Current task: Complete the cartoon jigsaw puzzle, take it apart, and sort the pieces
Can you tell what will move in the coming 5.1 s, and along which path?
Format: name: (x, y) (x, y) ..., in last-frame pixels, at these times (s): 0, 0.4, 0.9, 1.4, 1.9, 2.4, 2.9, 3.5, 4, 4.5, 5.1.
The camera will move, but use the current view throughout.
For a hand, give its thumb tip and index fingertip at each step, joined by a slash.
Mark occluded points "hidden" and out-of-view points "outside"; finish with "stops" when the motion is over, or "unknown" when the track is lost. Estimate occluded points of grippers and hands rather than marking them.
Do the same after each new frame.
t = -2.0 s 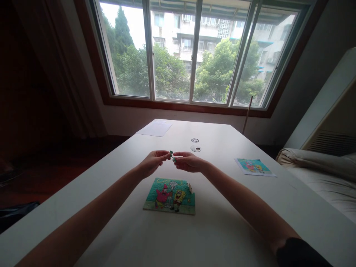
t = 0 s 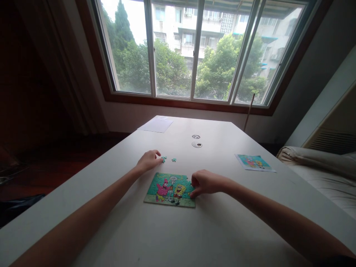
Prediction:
cartoon jigsaw puzzle: (170, 190) (167, 193) (166, 192) (170, 189) (168, 189) (161, 200) (160, 200) (166, 197) (164, 196) (165, 196) (162, 197)
teal jigsaw piece: hidden hidden hidden hidden (190, 173) (178, 165) stops
left hand: (163, 159)/(161, 158) (179, 189)/(182, 179) (181, 172)/(179, 176) (171, 166)/(165, 168) (185, 193)/(184, 170) (180, 192)/(171, 173) (175, 186)/(172, 174) (176, 180)/(175, 174) (172, 178)/(175, 175) (175, 178)/(175, 178) (174, 175)/(173, 174)
right hand: (192, 201)/(194, 190) (189, 188)/(189, 185) (183, 173)/(184, 171) (192, 202)/(192, 191) (189, 177)/(188, 173) (186, 185)/(183, 178) (182, 169)/(179, 167) (174, 173)/(175, 174) (182, 164)/(182, 164) (176, 172)/(182, 178) (178, 164)/(179, 167)

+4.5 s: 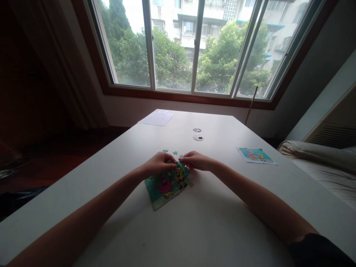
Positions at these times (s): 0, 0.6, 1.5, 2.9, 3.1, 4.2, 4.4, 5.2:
left hand: (178, 166)/(177, 167) (176, 164)/(176, 163) (167, 156)/(167, 158) (175, 180)/(176, 167) (168, 182)/(166, 164) (176, 169)/(176, 164) (176, 167)/(177, 166) (173, 159)/(173, 156)
right hand: (179, 160)/(185, 166) (180, 153)/(181, 156) (186, 161)/(186, 158) (185, 172)/(181, 167) (183, 184)/(180, 174) (181, 166)/(181, 162) (181, 163)/(181, 159) (179, 156)/(181, 153)

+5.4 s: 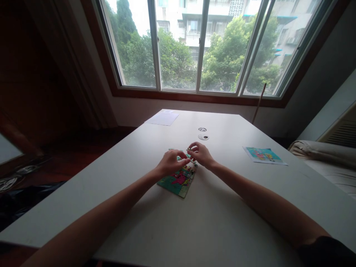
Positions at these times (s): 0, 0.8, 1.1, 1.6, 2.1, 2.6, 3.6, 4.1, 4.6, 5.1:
cartoon jigsaw puzzle: (177, 179) (177, 180) (176, 181) (174, 182) (174, 182) (174, 182) (175, 182) (172, 183) stops
left hand: (188, 160)/(187, 159) (174, 179)/(169, 167) (174, 175)/(175, 163) (175, 163)/(173, 160) (176, 164)/(178, 162) (176, 163)/(174, 163) (180, 178)/(181, 171) (183, 175)/(185, 167) (182, 153)/(183, 157) (186, 155)/(183, 154)
right hand: (188, 152)/(190, 149) (195, 166)/(191, 166) (187, 162)/(182, 160) (184, 166)/(182, 164) (182, 165)/(181, 163) (184, 171)/(180, 167) (189, 168)/(184, 163) (190, 173)/(190, 168) (186, 156)/(186, 155) (186, 152)/(185, 152)

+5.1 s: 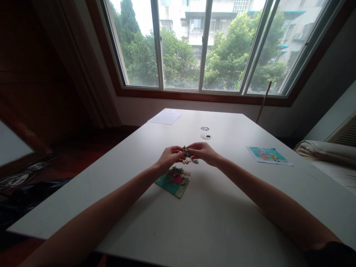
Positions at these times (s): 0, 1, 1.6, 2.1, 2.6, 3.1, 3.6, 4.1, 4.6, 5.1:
cartoon jigsaw puzzle: (174, 181) (174, 181) (174, 181) (174, 181) (174, 181) (174, 181) (172, 186) (173, 186) (175, 186) (178, 172)
left hand: (188, 153)/(185, 152) (189, 156)/(187, 154) (184, 155)/(184, 151) (187, 159)/(188, 156) (179, 156)/(183, 153) (174, 171)/(172, 166) (164, 184)/(172, 171) (166, 185)/(170, 171) (169, 187)/(174, 176) (177, 167)/(179, 164)
right hand: (188, 150)/(187, 150) (186, 151)/(187, 152) (189, 153)/(188, 152) (185, 158)/(182, 156) (189, 161)/(189, 160) (190, 166)/(188, 165) (186, 165)/(181, 164) (181, 183)/(180, 171) (185, 185)/(183, 176) (189, 159)/(190, 158)

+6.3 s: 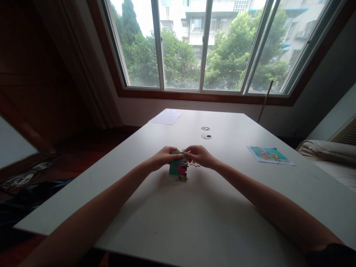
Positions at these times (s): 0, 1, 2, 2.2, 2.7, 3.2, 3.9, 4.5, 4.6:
left hand: (183, 156)/(183, 157) (184, 155)/(183, 155) (186, 159)/(185, 157) (185, 157)/(186, 157) (184, 157)/(183, 155) (185, 157)/(186, 155) (185, 157)/(185, 153) (183, 155)/(183, 149) (183, 155)/(183, 149)
right hand: (184, 155)/(184, 156) (186, 148)/(187, 151) (188, 150)/(188, 151) (186, 151)/(187, 151) (189, 146)/(188, 149) (186, 151)/(187, 153) (186, 154)/(184, 151) (188, 148)/(186, 149) (187, 149)/(186, 151)

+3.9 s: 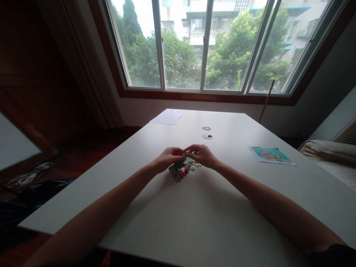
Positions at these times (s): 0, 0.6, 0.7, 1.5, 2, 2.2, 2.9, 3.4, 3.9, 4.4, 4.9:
cartoon jigsaw puzzle: (179, 168) (178, 165) (178, 165) (178, 160) (180, 154) stops
left hand: (186, 158)/(186, 154) (185, 156)/(185, 149) (185, 156)/(184, 149) (183, 154)/(183, 154) (183, 151)/(181, 149) (184, 153)/(182, 150) (180, 156)/(181, 150) (184, 155)/(183, 150) (185, 157)/(185, 152) (184, 153)/(184, 152) (184, 152)/(184, 148)

